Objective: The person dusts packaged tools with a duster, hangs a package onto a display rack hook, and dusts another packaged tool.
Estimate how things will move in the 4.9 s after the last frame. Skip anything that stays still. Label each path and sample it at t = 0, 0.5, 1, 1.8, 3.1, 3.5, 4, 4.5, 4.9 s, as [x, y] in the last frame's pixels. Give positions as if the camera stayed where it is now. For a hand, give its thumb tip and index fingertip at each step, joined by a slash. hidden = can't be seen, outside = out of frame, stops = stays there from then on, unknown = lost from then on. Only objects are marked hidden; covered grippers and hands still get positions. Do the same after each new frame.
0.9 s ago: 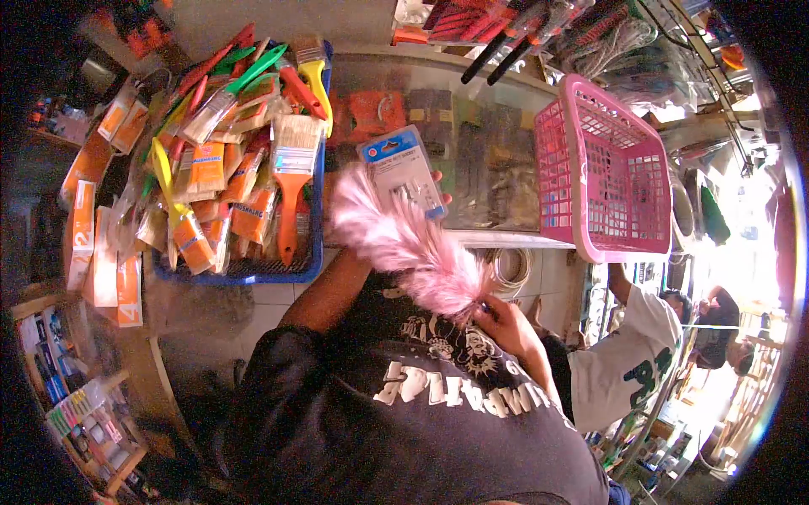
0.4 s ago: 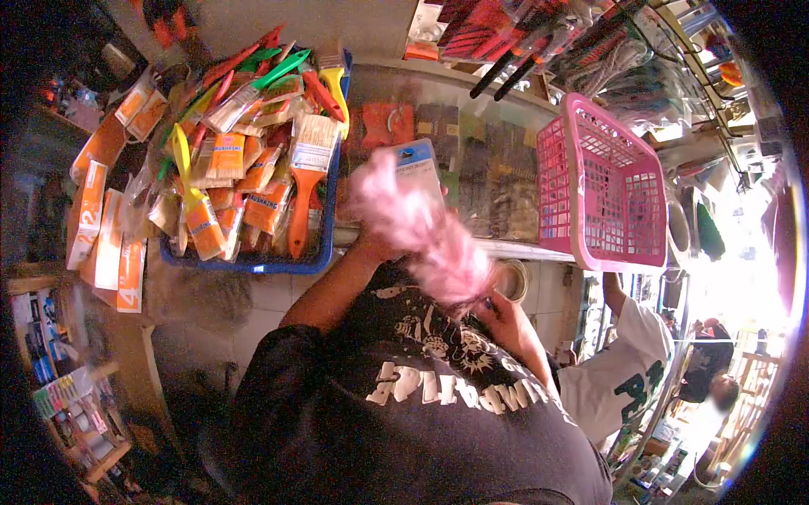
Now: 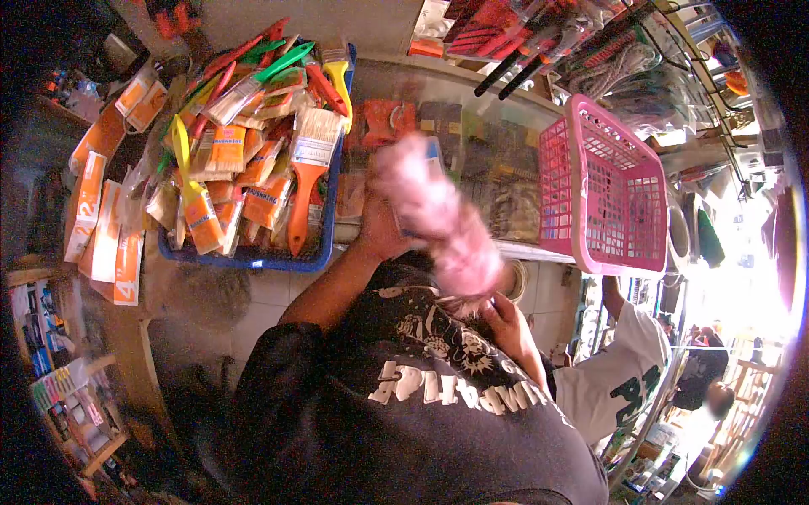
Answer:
pink feather duster: [440, 221] [441, 225] [440, 224] [481, 173] [462, 141] [370, 216] [406, 164] [418, 165] [363, 210]
blue and white nut socket package: [417, 187] [426, 182] [422, 179] [390, 148] [353, 99] [347, 138] [324, 157] [310, 160] [332, 141]
left hand: [380, 178]/[426, 170] [383, 170]/[433, 165] [384, 175]/[426, 166] [331, 124]/[423, 109] [271, 84]/[371, 57] [291, 126]/[376, 115] [263, 148]/[326, 112] [260, 150]/[318, 116] [276, 146]/[343, 120]
right hand: [482, 303]/[477, 298] [480, 298]/[474, 293] [482, 295]/[480, 290] [498, 288]/[490, 284] [475, 262]/[466, 264] [455, 286]/[450, 286] [452, 273]/[442, 275] [451, 277]/[445, 283] [438, 286]/[432, 279]

